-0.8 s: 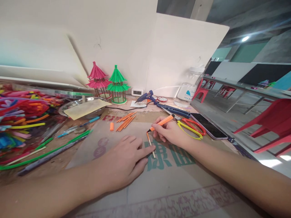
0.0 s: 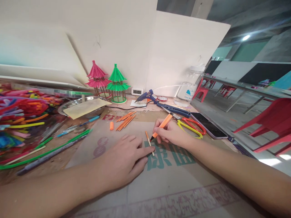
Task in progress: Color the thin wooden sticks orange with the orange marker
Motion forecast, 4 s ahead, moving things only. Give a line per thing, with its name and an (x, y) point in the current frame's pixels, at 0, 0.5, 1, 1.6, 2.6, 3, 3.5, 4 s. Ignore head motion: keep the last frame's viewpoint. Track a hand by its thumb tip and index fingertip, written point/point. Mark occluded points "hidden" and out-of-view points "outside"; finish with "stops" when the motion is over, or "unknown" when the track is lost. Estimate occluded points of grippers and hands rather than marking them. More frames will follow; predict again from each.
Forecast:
right hand: (152, 131)/(156, 132) (152, 131)/(156, 132) (152, 130)/(156, 131) (151, 129)/(154, 131) (151, 128)/(154, 130) (152, 130)/(155, 131) (152, 131)/(155, 132) (153, 124)/(152, 127)

